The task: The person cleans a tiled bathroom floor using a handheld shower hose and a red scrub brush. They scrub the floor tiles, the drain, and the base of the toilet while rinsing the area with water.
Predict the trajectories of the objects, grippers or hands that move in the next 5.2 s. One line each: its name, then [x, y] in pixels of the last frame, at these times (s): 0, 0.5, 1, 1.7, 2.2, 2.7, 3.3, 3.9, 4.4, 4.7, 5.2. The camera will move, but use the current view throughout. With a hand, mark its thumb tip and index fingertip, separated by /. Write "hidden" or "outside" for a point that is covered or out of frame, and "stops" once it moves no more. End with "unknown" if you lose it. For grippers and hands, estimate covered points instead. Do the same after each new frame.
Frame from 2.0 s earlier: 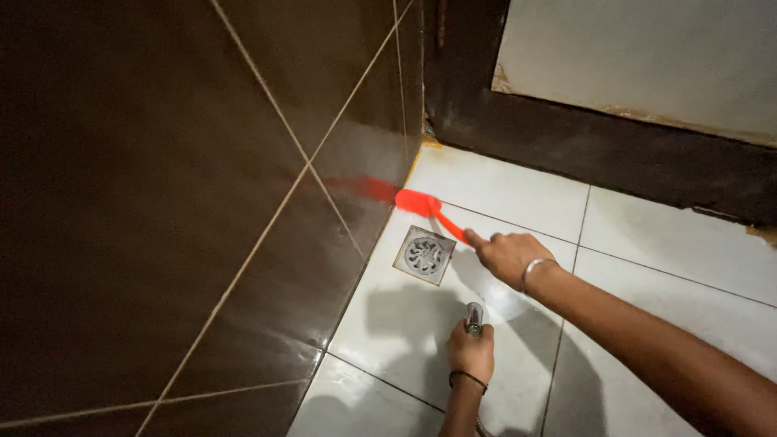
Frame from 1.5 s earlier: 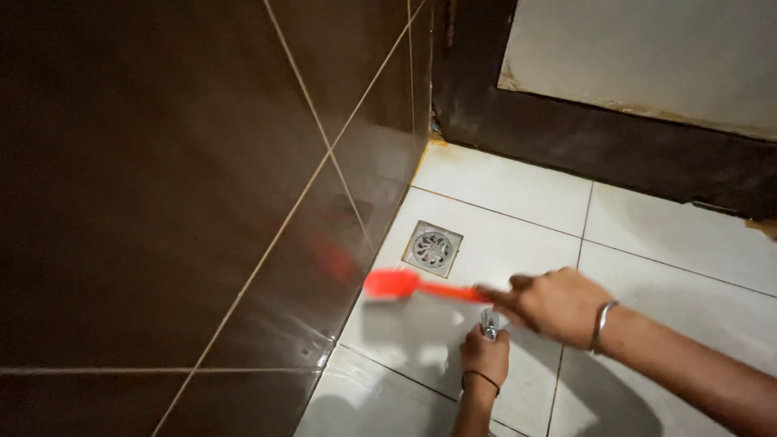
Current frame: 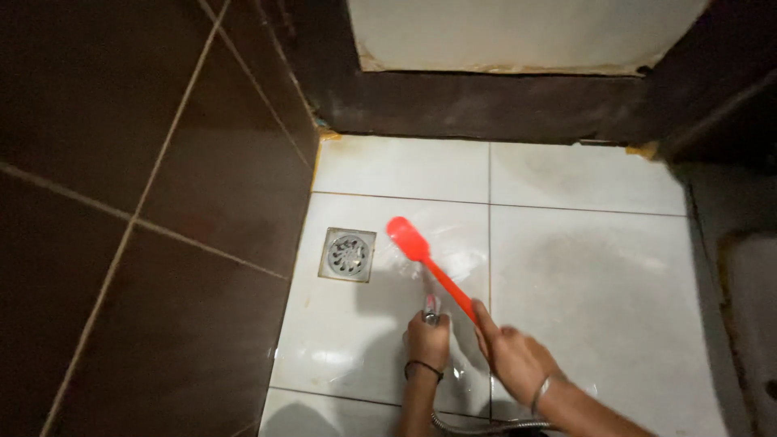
red scrub brush: [439, 274] [542, 317] [571, 224] [619, 273] [651, 263] [639, 208] [627, 200] [642, 230] [645, 275] [651, 205] [635, 253]
chrome handheld sprayer with hose: [431, 312] [480, 287] [530, 285] [575, 291] [573, 276] [585, 291] [590, 297] [600, 299] [600, 297] [591, 295] [594, 290]
left hand: [444, 318]/[441, 325] [486, 299]/[479, 305] [538, 298]/[523, 305] [576, 306]/[564, 312] [573, 290]/[558, 292] [589, 308]/[571, 307] [595, 312]/[577, 313] [606, 315]/[584, 315] [605, 314]/[584, 312] [598, 313]/[577, 308] [603, 308]/[579, 307]
right hand: [476, 339]/[479, 297] [596, 403]/[599, 375] [611, 284]/[616, 253] [673, 349]/[674, 357] [707, 332]/[708, 301] [672, 272]/[672, 244] [641, 250]/[649, 220] [674, 285]/[673, 268] [672, 353]/[674, 305] [662, 258]/[670, 228] [675, 337]/[680, 317]

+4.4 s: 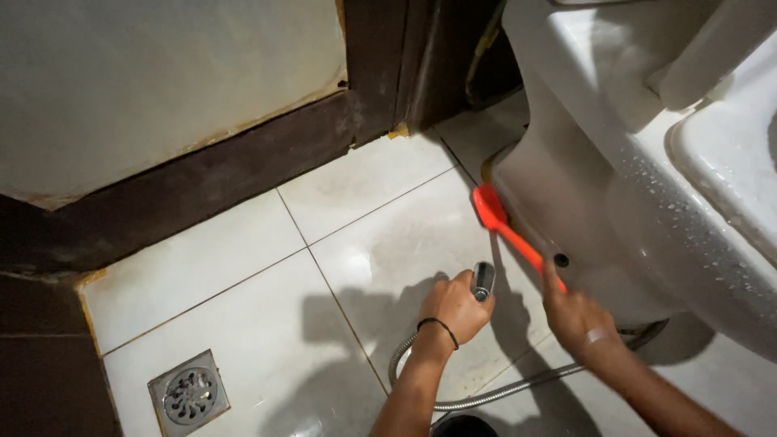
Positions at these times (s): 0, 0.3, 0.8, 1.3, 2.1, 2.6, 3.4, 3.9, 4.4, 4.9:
red scrub brush: [516, 239] [503, 169] [499, 225] [450, 270] [406, 271] [466, 190] [439, 207] [459, 165] [375, 261] [406, 202]
chrome handheld sprayer with hose: [482, 282] [475, 281] [477, 275] [459, 274] [438, 274] [451, 267] [423, 269] [415, 266] [405, 275] [406, 266]
left hand: [490, 298]/[474, 300] [485, 297]/[469, 297] [488, 291]/[471, 294] [467, 286]/[451, 287] [451, 287]/[436, 291] [461, 283]/[448, 288] [434, 283]/[421, 287] [425, 277]/[412, 284] [418, 285]/[408, 294] [420, 280]/[407, 280]
right hand: [557, 304]/[546, 258] [527, 213]/[525, 183] [552, 292]/[552, 270] [516, 348]/[488, 292] [478, 321]/[482, 319] [504, 237]/[488, 202] [480, 256]/[464, 230] [510, 206]/[512, 205] [432, 294]/[448, 295] [448, 242]/[423, 207]

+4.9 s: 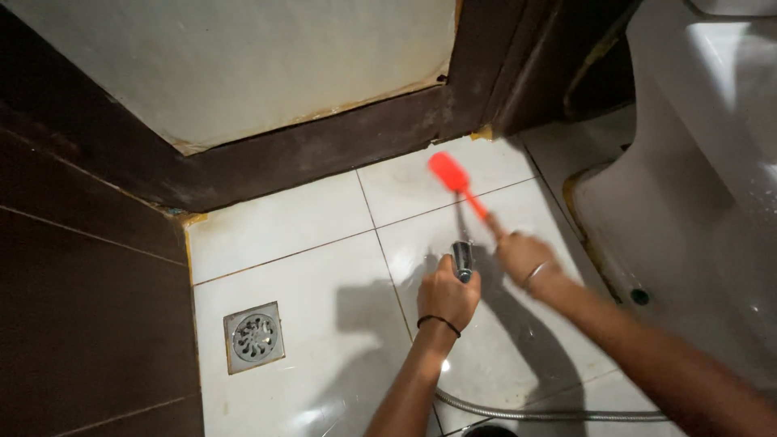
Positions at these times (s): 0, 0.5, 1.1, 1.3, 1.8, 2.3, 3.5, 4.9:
red scrub brush: [474, 203] [540, 182] [490, 187] [527, 172] [374, 251] [487, 247] [336, 309] [330, 219]
chrome handheld sprayer with hose: [463, 262] [468, 264] [451, 262] [463, 271] [378, 289] [413, 303] [366, 313] [304, 298]
left hand: [474, 278]/[460, 276] [472, 275]/[463, 278] [464, 272]/[451, 275] [473, 287]/[461, 290] [392, 294]/[387, 304] [425, 314]/[418, 323] [383, 324]/[380, 326] [317, 300]/[322, 311]
right hand: [507, 248]/[488, 211] [570, 215]/[565, 196] [539, 235]/[541, 239] [560, 204]/[553, 183] [418, 291]/[422, 290] [507, 289]/[518, 265] [385, 343]/[381, 317] [355, 250]/[356, 227]

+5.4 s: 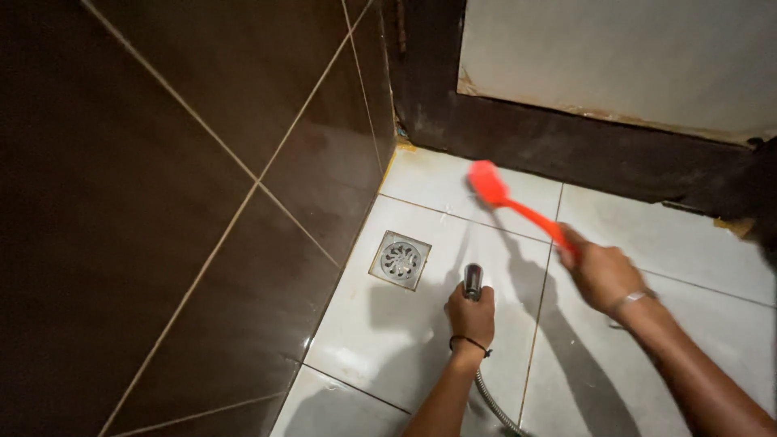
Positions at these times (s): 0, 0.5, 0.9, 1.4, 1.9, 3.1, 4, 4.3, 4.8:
red scrub brush: [526, 211] [455, 215] [539, 204] [437, 228] [442, 221] [439, 331] [533, 283] [595, 288] outside
chrome handheld sprayer with hose: [472, 283] [444, 295] [468, 286] [451, 294] [446, 302] [437, 370] [446, 356] [501, 320] outside
left hand: [484, 290]/[485, 299] [456, 299]/[457, 304] [480, 293]/[483, 303] [464, 298]/[466, 298] [459, 307]/[460, 310] [452, 370]/[461, 378] [458, 358]/[466, 373] [520, 328]/[518, 343] outside
right hand: [563, 252]/[566, 231] [471, 248]/[469, 226] [560, 230]/[563, 223] [463, 268]/[459, 244] [468, 253]/[460, 231] [497, 349]/[519, 343] [614, 298]/[622, 354] [646, 343]/[658, 364] outside

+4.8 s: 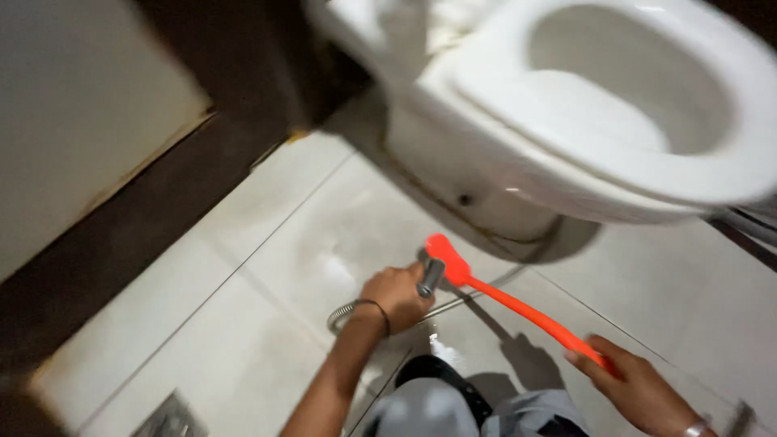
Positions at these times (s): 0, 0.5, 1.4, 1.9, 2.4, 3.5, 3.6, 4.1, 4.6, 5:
red scrub brush: [516, 305] [613, 351] [592, 398] [640, 417] [659, 369] [692, 328] [680, 333] [640, 283] [627, 253] [620, 242]
chrome handheld sprayer with hose: [430, 278] [527, 325] [584, 393] [597, 397] [603, 365] [640, 345] [635, 337] [608, 300] [593, 291] [559, 268]
left hand: [424, 295]/[416, 290] [517, 335]/[507, 329] [579, 404]/[571, 393] [595, 411]/[592, 391] [599, 374]/[593, 367] [636, 349]/[626, 339] [633, 346]/[625, 333] [613, 308]/[601, 299] [594, 304]/[577, 299] [562, 279]/[548, 278]
right hand: [574, 360]/[578, 365] [632, 408]/[645, 389] outside [600, 426]/outside [681, 413]/[658, 420] [685, 382]/[699, 386] [709, 406]/[724, 398] [653, 319]/[634, 338] [629, 307]/[635, 292] [643, 283]/[647, 281]

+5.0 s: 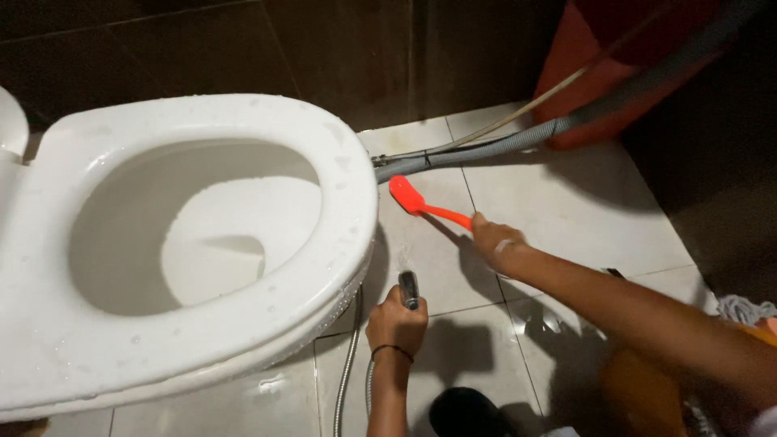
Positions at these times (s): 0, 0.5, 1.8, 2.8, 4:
red scrub brush: [443, 214] [425, 277] [611, 233] [662, 228] [646, 216]
chrome handheld sprayer with hose: [409, 290] [385, 288] [530, 287] [654, 236] [665, 238]
left hand: [418, 301]/[408, 306] [397, 295]/[395, 307] [533, 303]/[521, 298] [661, 252]/[639, 256] [671, 256]/[647, 265]
right hand: [483, 238]/[485, 233] [491, 305]/[483, 290] [666, 269]/[649, 247] [679, 251]/[682, 250] [667, 245]/[666, 241]

